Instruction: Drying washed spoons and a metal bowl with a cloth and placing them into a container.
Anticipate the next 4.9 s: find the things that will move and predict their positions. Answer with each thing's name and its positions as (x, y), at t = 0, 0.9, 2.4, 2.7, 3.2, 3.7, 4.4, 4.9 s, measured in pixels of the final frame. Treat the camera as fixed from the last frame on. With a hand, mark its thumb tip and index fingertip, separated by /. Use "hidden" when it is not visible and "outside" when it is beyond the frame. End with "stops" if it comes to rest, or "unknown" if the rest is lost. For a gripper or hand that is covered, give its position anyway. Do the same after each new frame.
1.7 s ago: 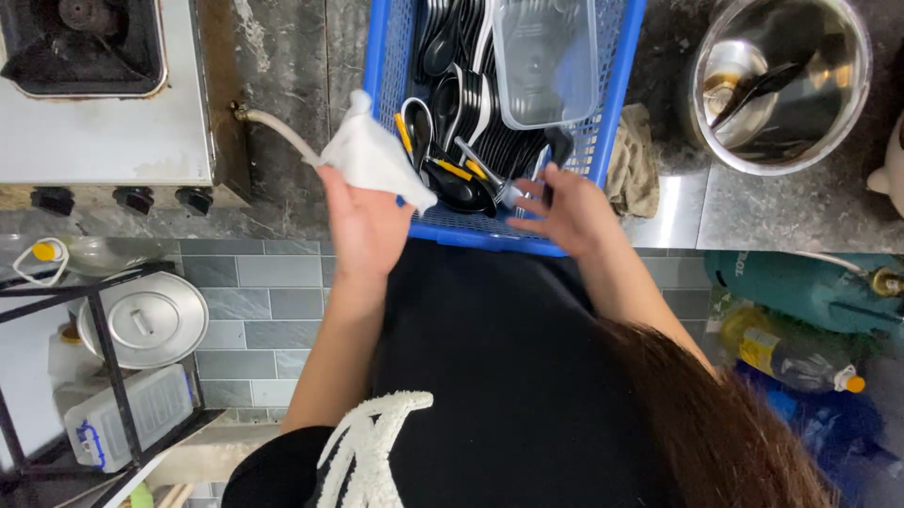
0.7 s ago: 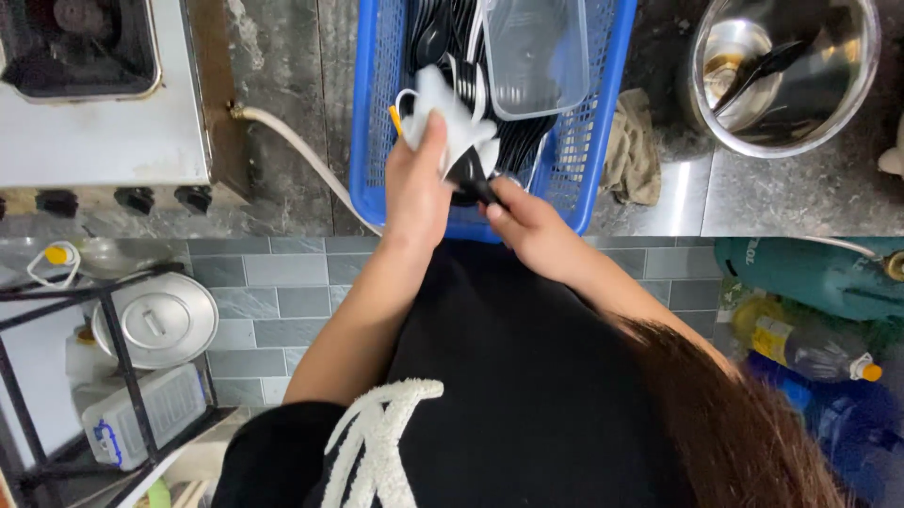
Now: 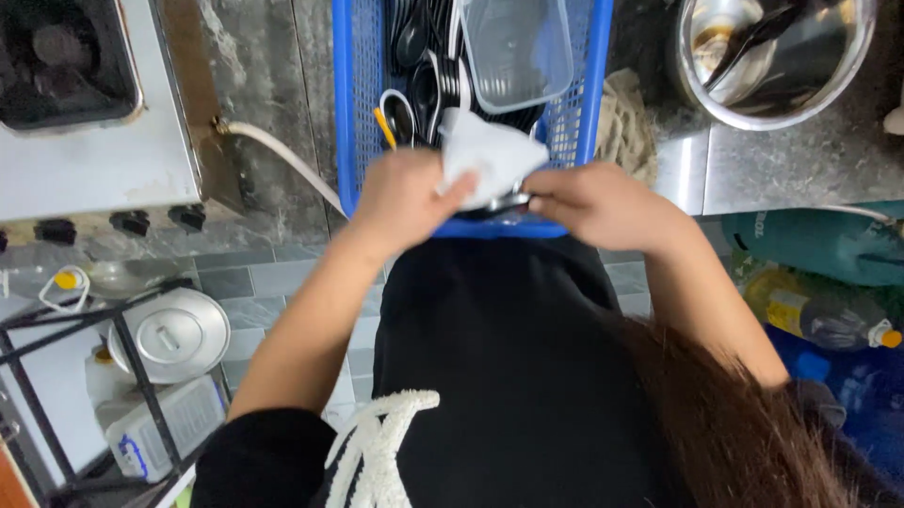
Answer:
white paper cloth: (489, 155) (508, 105) (457, 139) (440, 26) (725, 58) outside (801, 141) (547, 187)
black plastic soup spoon: (497, 206) hidden (562, 43) (562, 62) (644, 109) (704, 120) (800, 139) (793, 32)
left hand: (482, 184)/(457, 187) (459, 105)/(444, 54) (391, 75)/(436, 96) (380, 34)/outside (721, 79)/(688, 50) (895, 120)/(890, 83) (837, 161)/(777, 154) (539, 177)/(543, 168)
right hand: (535, 209)/(520, 204) (504, 160)/(493, 151) (583, 116)/(570, 131) (580, 128)/(559, 141) (678, 160)/(666, 171) (834, 157)/(794, 141) (875, 101)/(845, 105) (865, 6)/(870, 7)

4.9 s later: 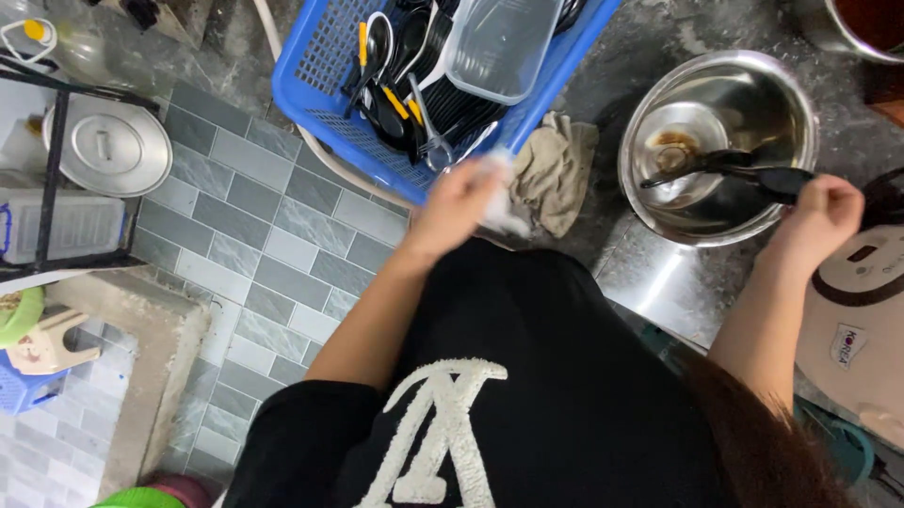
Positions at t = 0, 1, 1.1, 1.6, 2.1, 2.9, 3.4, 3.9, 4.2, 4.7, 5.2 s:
white paper cloth: (499, 195) (217, 109) (220, 110) (247, 122) (318, 115) (407, 55) (644, 178) (672, 188) (776, 200) (702, 212) (741, 208)
black plastic soup spoon: (766, 178) (750, 159) stops
black plastic soup spoon: hidden hidden hidden (548, 113) (548, 112) (541, 107) (634, 162) (717, 179) (710, 179) (697, 179) (703, 185)
clear plastic container: (503, 40) (570, 21) (573, 23) outside (526, 9) stops
left hand: (495, 182)/(504, 176) (135, 82)/(184, 63) (139, 83)/(187, 63) (176, 89)/(227, 77) (258, 61)/(306, 61) (392, 58)/(411, 9) (661, 178)/(676, 98) (688, 166)/(702, 163) (759, 143)/(781, 121) (707, 165)/(689, 132) (710, 220)/(715, 181)
right hand: (822, 181)/(824, 184) (555, 71)/(540, 94) (557, 76)/(557, 83) outside/(629, 12) (517, 138)/(513, 143) (536, 147)/(521, 148) (634, 221)/(620, 215) (721, 230)/(709, 226) (675, 242)/(662, 247) (717, 244)/(701, 244) (748, 243)/(730, 240)

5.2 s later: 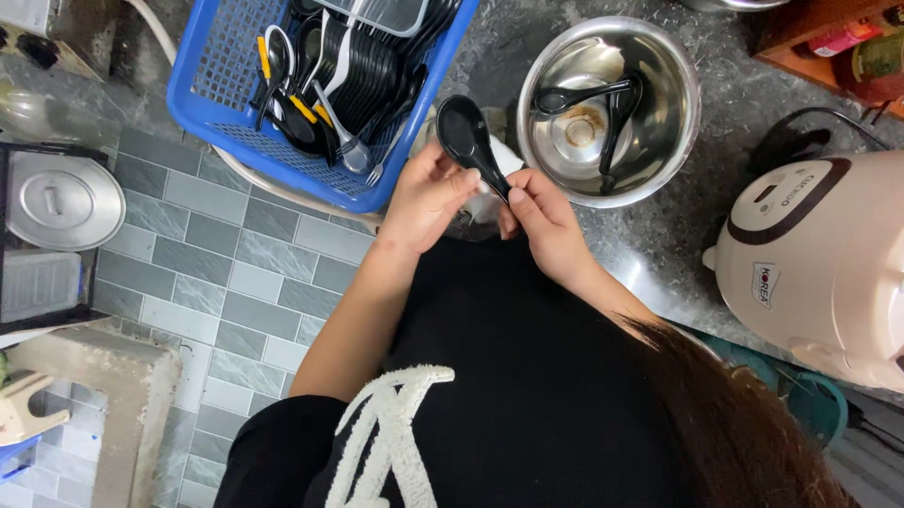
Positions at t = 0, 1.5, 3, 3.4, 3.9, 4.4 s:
white paper cloth: (500, 161) (463, 114) (528, 117) (526, 121) (467, 105) (486, 115)
black plastic soup spoon: (472, 145) (487, 178) (559, 186) (549, 175) (529, 176) (529, 171)
left hand: (471, 177)/(472, 138) (465, 126)/(481, 116) (518, 138)/(503, 56) (519, 141)/(516, 158) (512, 137)/(491, 102) (501, 152)/(440, 80)
right hand: (513, 194)/(502, 194) (498, 204)/(494, 195) (588, 193)/(576, 180) (586, 189)/(572, 180) (555, 195)/(544, 189) (557, 190)/(544, 183)

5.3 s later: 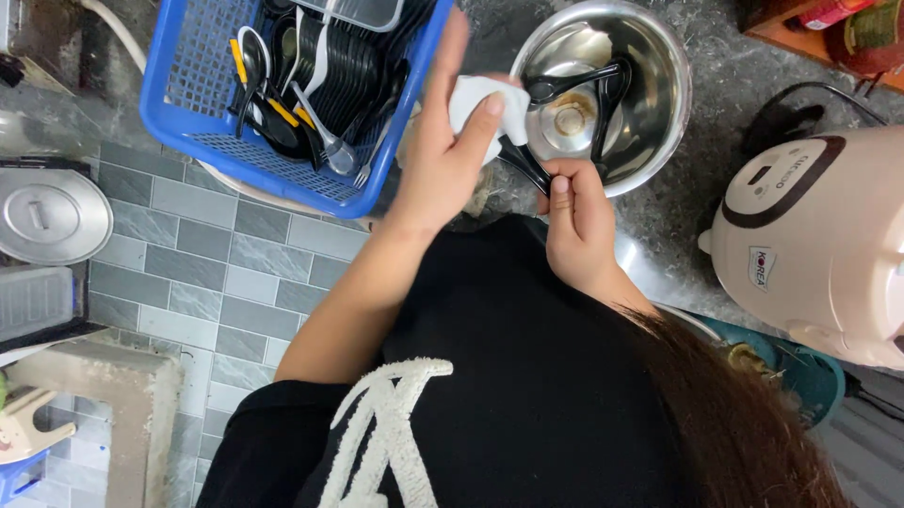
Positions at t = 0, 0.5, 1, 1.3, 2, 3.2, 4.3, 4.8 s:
white paper cloth: (489, 110) (502, 115) (515, 224) (511, 164) (509, 105) (476, 145) (502, 62) (547, 116)
black plastic soup spoon: (520, 159) (529, 155) (468, 250) (531, 177) (523, 150) (528, 160) (536, 145) (535, 70)
left hand: (503, 107)/(445, 21) (491, 93)/(494, 87) (528, 240)/(530, 217) (490, 176)/(486, 164) (486, 107)/(512, 110) (473, 118)/(474, 103) (507, 136)/(510, 85) (539, 113)/(542, 109)
right hand: (555, 180)/(544, 171) (564, 177)/(555, 171) (574, 219)/(540, 208) (607, 170)/(591, 160) (552, 169)/(538, 156) (568, 161)/(546, 149) (557, 165)/(537, 134) (540, 167)/(537, 142)

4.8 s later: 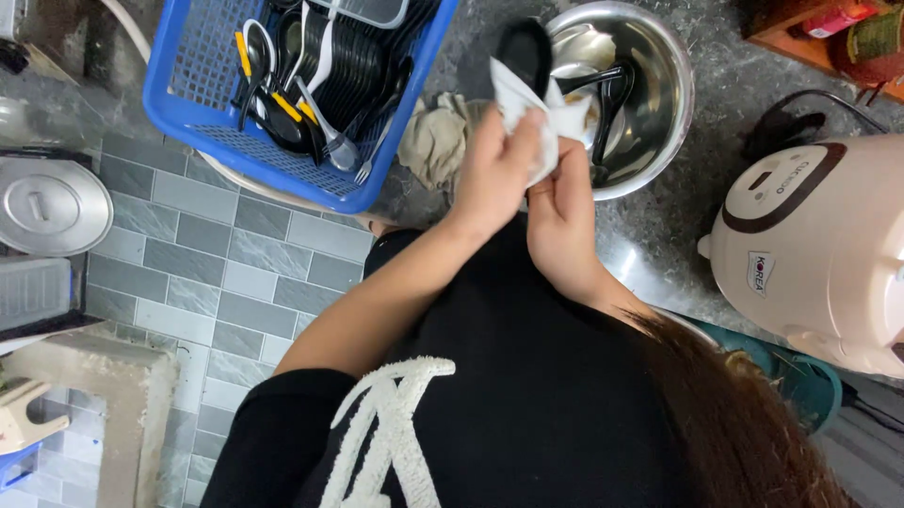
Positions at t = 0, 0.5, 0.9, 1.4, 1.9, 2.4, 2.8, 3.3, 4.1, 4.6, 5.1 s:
white paper cloth: (537, 116) (527, 187) (437, 175) (112, 163) outside outside (104, 23) (101, 31) outside (13, 56) (91, 15)
black plastic soup spoon: (527, 71) (558, 134) (639, 88) (519, 83) stops
black plastic soup spoon: hidden hidden hidden hidden hidden (340, 99) (185, 33) (94, 24) (100, 87) (20, 63) outside
left hand: (529, 112)/(532, 109) (523, 155)/(528, 149) (432, 177)/(424, 170) (56, 167)/(82, 131) outside outside (110, 78)/(130, 58) (77, 17)/outside outside outside/(3, 43) outside/(86, 16)
right hand: (530, 167)/(527, 142) (585, 130)/(555, 75) (661, 88)/(662, 59) (432, 104)/(423, 81) (332, 111)/(344, 108) (329, 118)/(359, 115) (201, 100)/(219, 87) (114, 110)/(122, 92) (110, 96)/(103, 74) (60, 83)/(44, 66) (58, 68)/(61, 68)

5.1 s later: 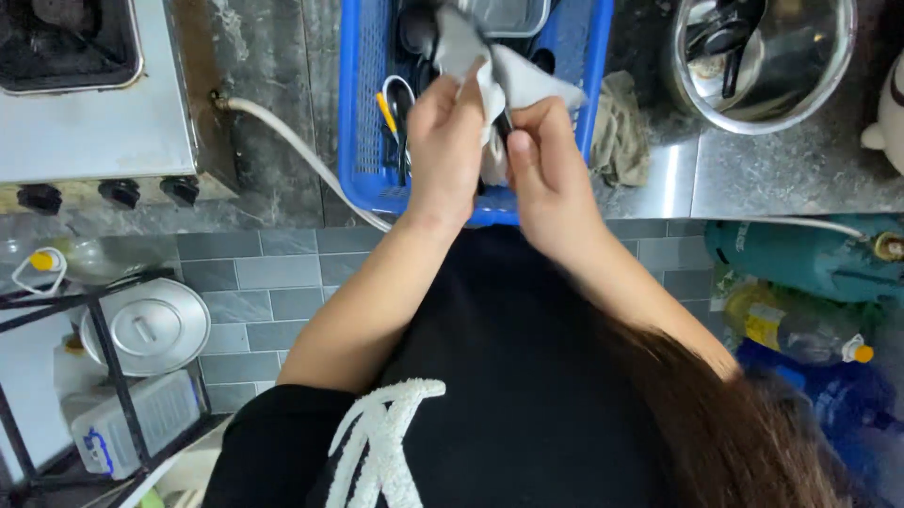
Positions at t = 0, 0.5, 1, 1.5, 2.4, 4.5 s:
white paper cloth: (508, 82) (484, 166) (486, 112) (550, 97) (585, 214) hidden
black plastic soup spoon: (459, 63) (525, 171) (539, 133) (503, 57) (837, 81) hidden
left hand: (473, 77)/(493, 86) (474, 154)/(481, 130) (468, 115)/(479, 84) (523, 96)/(539, 95) (572, 213)/(578, 210) unknown
right hand: (514, 135)/(511, 135) (578, 187)/(564, 171) (598, 148)/(595, 130) (538, 163)/(540, 154) (879, 37)/(869, 42) unknown

